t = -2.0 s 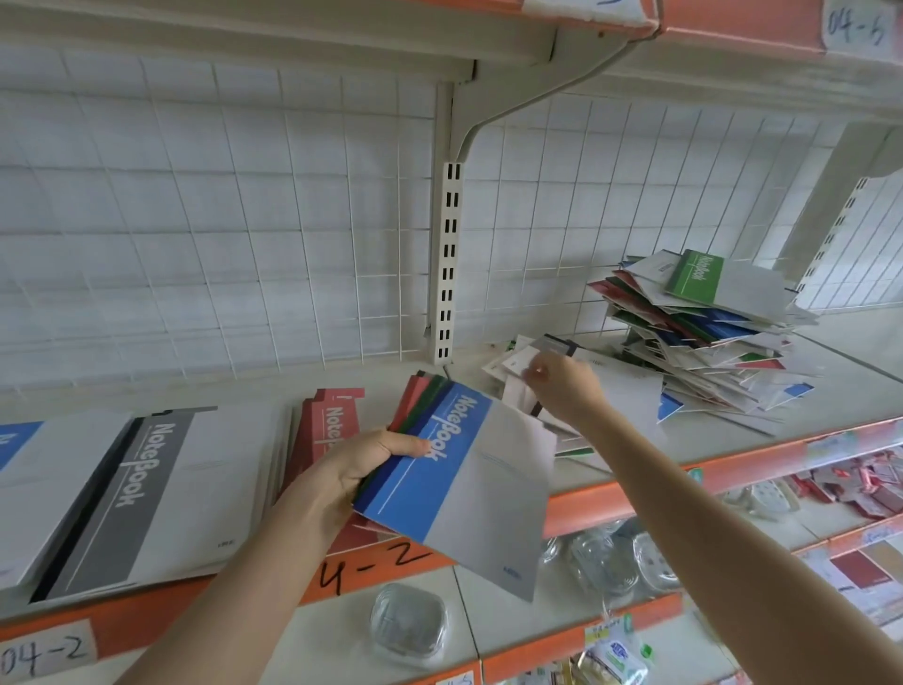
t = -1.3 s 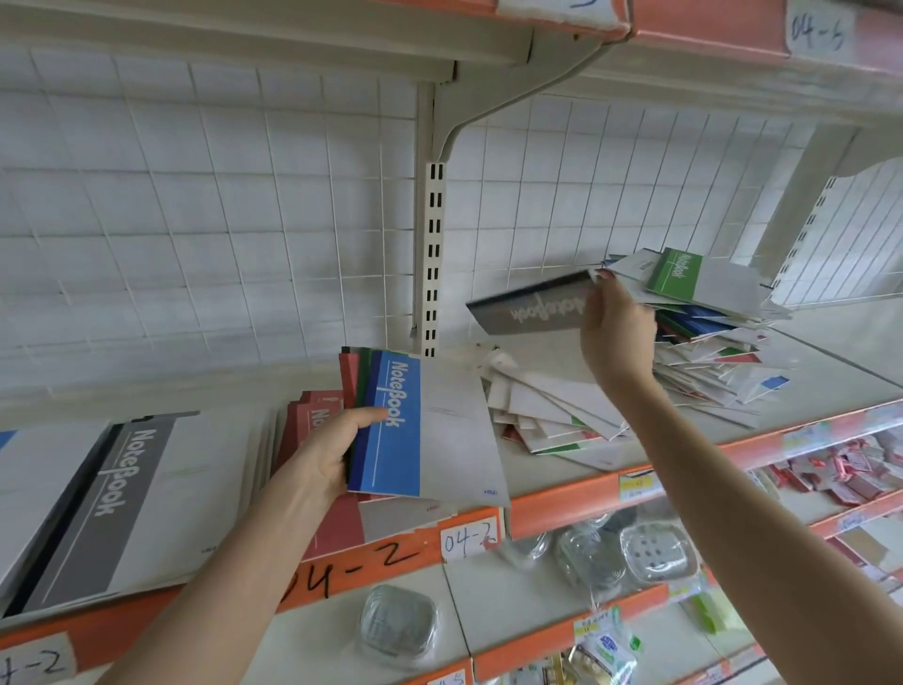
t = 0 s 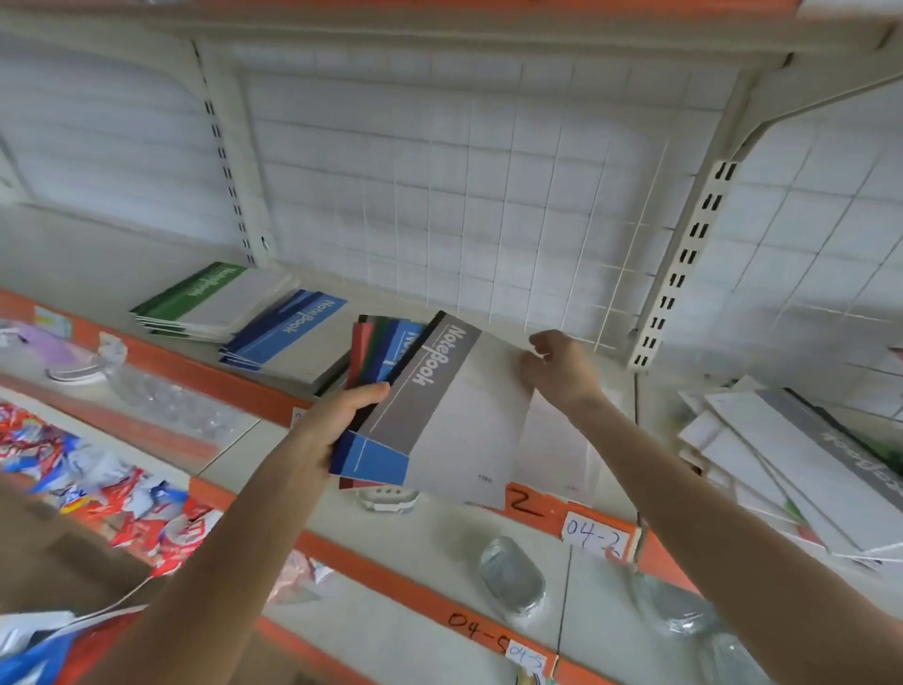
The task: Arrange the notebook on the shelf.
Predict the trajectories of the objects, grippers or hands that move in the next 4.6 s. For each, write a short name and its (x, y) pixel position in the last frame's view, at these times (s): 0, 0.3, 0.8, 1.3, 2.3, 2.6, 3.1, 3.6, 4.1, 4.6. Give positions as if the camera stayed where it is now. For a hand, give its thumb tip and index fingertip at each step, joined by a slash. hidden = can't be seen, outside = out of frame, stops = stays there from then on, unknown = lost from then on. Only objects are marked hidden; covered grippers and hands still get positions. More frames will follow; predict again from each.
gray-striped notebook: (451, 410) (390, 387) (432, 372) (399, 363) stops
blue-striped notebook: (378, 460) (330, 474) (249, 363) (218, 323) (298, 325) (287, 329) (187, 290) stops
green-striped notebook: (378, 346) (280, 353) (232, 319) (235, 282) (220, 308) (191, 292) (202, 287) (240, 303) (229, 300) (217, 296)
red-striped notebook: (358, 350) (263, 366) (204, 321) (210, 283) (148, 284) (118, 261) (120, 280) (80, 272) (154, 269) (320, 317)
gray-striped notebook: hidden hidden hidden hidden hidden hidden hidden hidden (125, 247) (276, 328)
left hand: (397, 389)/(399, 399) (326, 390)/(327, 393) (255, 365)/(258, 363) (241, 332)/(246, 330) (182, 300)/(184, 302) (145, 281)/(150, 283) (131, 271)/(135, 271) (69, 276)/(78, 264) (134, 268)/(138, 258) (276, 290)/(283, 297)
right hand: (525, 351)/(526, 337) (411, 396)/(419, 394) (448, 377)/(475, 353) (399, 354)/(425, 346) (348, 338)/(369, 332) (335, 344)/(359, 339) (219, 305)/(212, 302) (256, 310)/(262, 311) (182, 274)/(177, 287) (346, 340)/(344, 338)

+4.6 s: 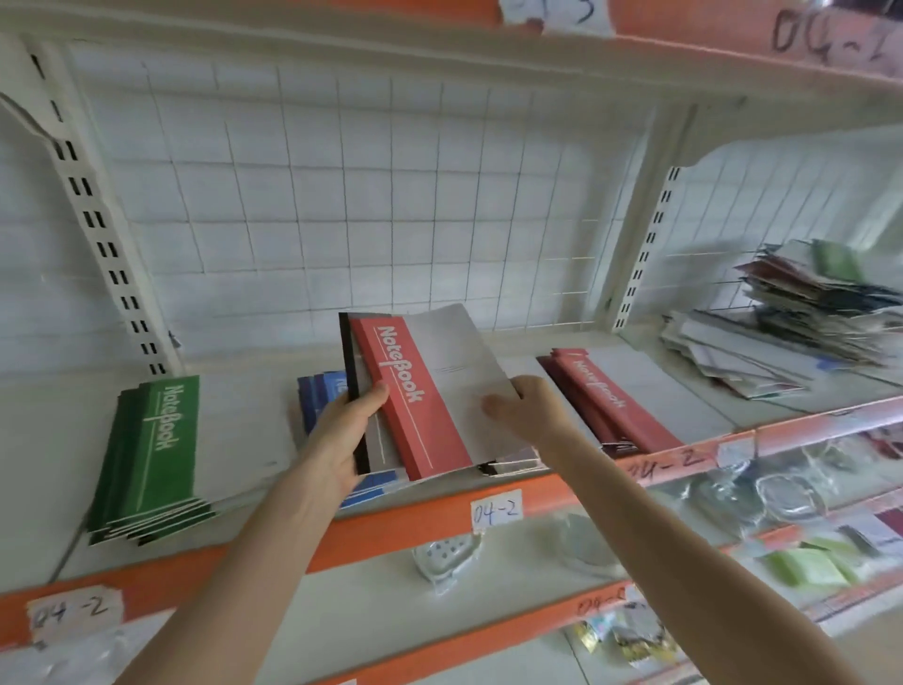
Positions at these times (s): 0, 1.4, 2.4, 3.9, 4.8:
red-striped notebook: (435, 391) (679, 375) stops
gray-striped notebook: (372, 431) (524, 409) stops
gray-striped notebook: (741, 343) (741, 343) (741, 343) (739, 360) (706, 385)
blue-striped notebook: hidden (828, 365) (828, 365) (779, 345) (740, 360)
left hand: (392, 381)/(397, 387) (568, 429)/(538, 411) (680, 373)/(652, 357) (719, 359)/(716, 345) (688, 357)/(701, 361)
right hand: (488, 402)/(486, 400) (622, 404)/(617, 385) (760, 368)/(758, 361) (783, 369)/(769, 359) (829, 344)/(802, 345)

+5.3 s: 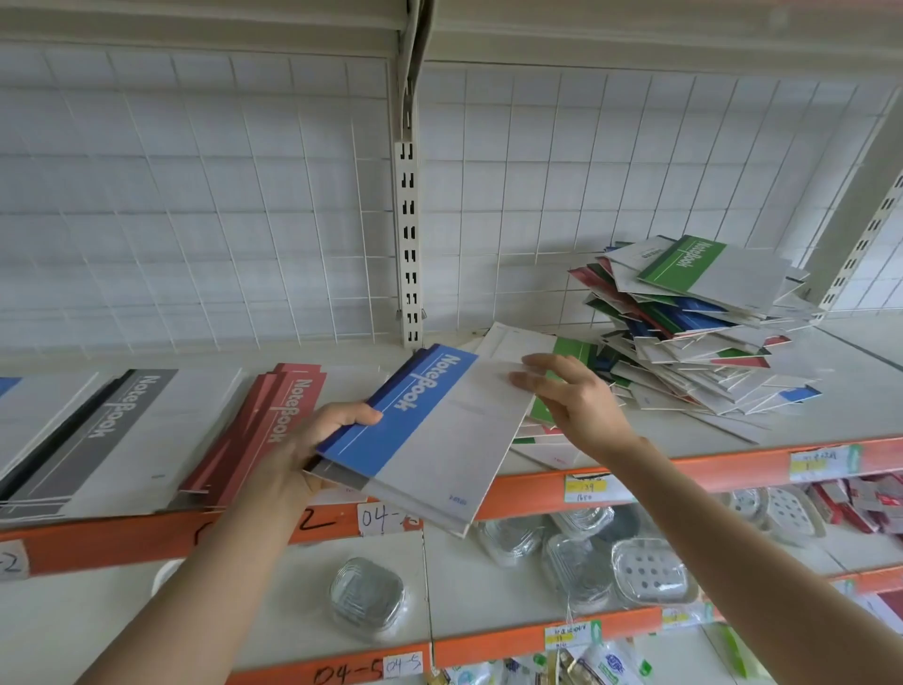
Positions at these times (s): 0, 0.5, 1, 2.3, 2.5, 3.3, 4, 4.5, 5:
blue-striped notebook: (430, 431) (389, 388) (387, 407) (361, 425) (337, 456) (293, 459) hidden hidden hidden
green-striped notebook: (533, 350) (527, 365) (515, 343) (455, 396) (424, 423) (372, 422) (363, 492) (380, 488) (362, 480)
red-striped notebook: hidden hidden (533, 349) (533, 349) (533, 349) (500, 345) (428, 407) (391, 392) (359, 393)
gray-striped notebook: hidden hidden hidden hidden (580, 388) (580, 388) (580, 388) (580, 388) (523, 359)
left hand: (379, 422)/(388, 425) (352, 401)/(350, 404) (357, 399)/(353, 407) (371, 382)/(382, 386) (388, 409)/(397, 402) (338, 407)/(343, 414) (390, 431)/(395, 438) (372, 411)/(377, 404) (347, 393)/(352, 397)
right hand: (537, 380)/(513, 376) (499, 409)/(514, 396) (548, 345)/(542, 344) (524, 381)/(514, 346) (467, 376)/(451, 364) (522, 326)/(517, 327) (519, 328)/(498, 336) (473, 376)/(478, 358) (539, 371)/(537, 360)

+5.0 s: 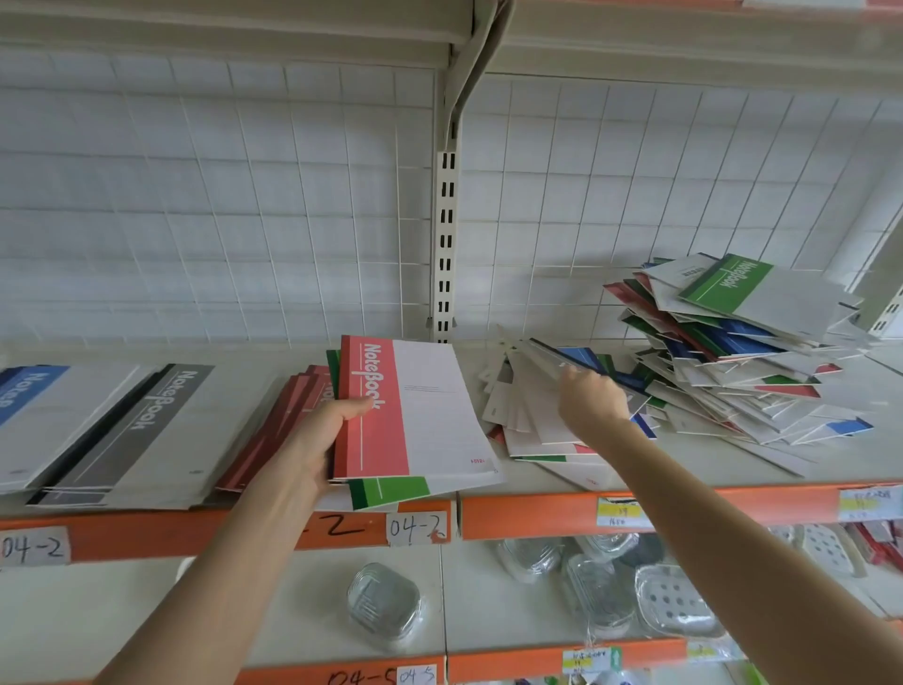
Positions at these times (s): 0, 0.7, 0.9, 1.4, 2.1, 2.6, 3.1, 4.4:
green-striped notebook: (395, 490) (367, 519) (388, 512) (390, 498) (362, 494) (326, 514) (122, 533) outside
red-striped notebook: (413, 410) (358, 492) (374, 490) (376, 479) (351, 471) (235, 492) (105, 516) outside
gray-striped notebook: (557, 374) (438, 435) (423, 419) (418, 408) (397, 383) (280, 358) (13, 393) outside
blue-striped notebook: (600, 370) (600, 370) (600, 370) (586, 395) (468, 434) (350, 412) (79, 419) hidden
left hand: (381, 400)/(386, 405) (406, 413)/(408, 419) (390, 419)/(397, 426) (387, 412)/(385, 419) (387, 394)/(400, 418) (312, 416)/(314, 419) (54, 446)/(89, 451) outside
right hand: (573, 387)/(570, 375) (520, 398)/(495, 392) (527, 411)/(535, 383) (571, 409)/(563, 407) (566, 381)/(541, 388) (409, 388)/(404, 395) (215, 403)/(233, 379) outside

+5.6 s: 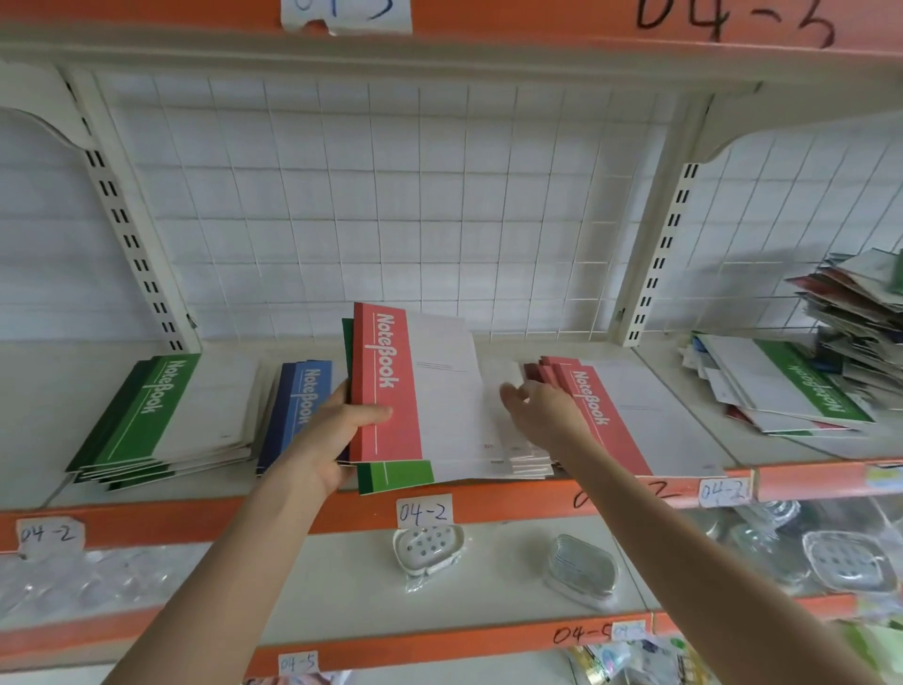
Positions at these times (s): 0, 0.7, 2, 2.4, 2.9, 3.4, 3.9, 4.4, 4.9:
gray-striped notebook: hidden hidden hidden hidden hidden hidden (230, 393) (255, 377) (425, 389)
blue-striped notebook: hidden hidden (258, 382) (93, 401) (21, 408) (162, 392) (358, 401) (343, 410) (343, 410)
green-striped notebook: (399, 475) (542, 461) (342, 393) (236, 395) (223, 402) (204, 402) (184, 402) stops
red-striped notebook: (419, 388) (566, 383) (606, 403) stops
left hand: (397, 413)/(392, 381) (542, 384)/(535, 370) (294, 404)/(288, 371) (60, 423)/(59, 395) outside (98, 400)/(100, 382) (199, 400)/(199, 372) (208, 389)/(204, 366) (401, 405)/(392, 375)
right hand: (508, 380)/(511, 406) (616, 406)/(624, 405) (367, 386)/(372, 388) (243, 393)/(271, 375) (225, 399)/(252, 375) (207, 415)/(206, 408) (402, 407)/(407, 398) (386, 409)/(396, 402) (528, 407)/(538, 396)

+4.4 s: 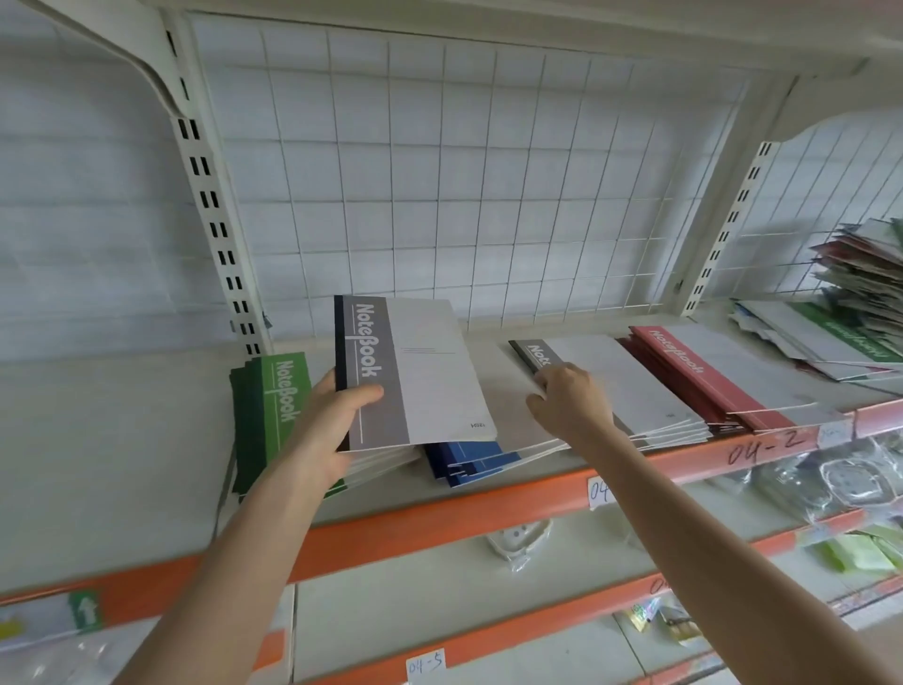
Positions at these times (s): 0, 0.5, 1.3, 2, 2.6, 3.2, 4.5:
gray-striped notebook: (412, 371) (576, 368) (612, 382) stops
green-striped notebook: (811, 332) (811, 332) (811, 332) (811, 332) (811, 332) (811, 332) (842, 295)
left hand: (382, 389)/(379, 364) (578, 385)/(558, 356) (673, 425)/(652, 398) (783, 353)/(751, 332) (837, 365)/(807, 353) (853, 369)/(821, 354) (876, 323)/(890, 315)
right hand: (538, 392)/(538, 385) (677, 376)/(673, 365) (712, 384)/(694, 374) (824, 357)/(817, 350) (830, 352)/(820, 345) (863, 357)/(834, 343) outside/(894, 310)

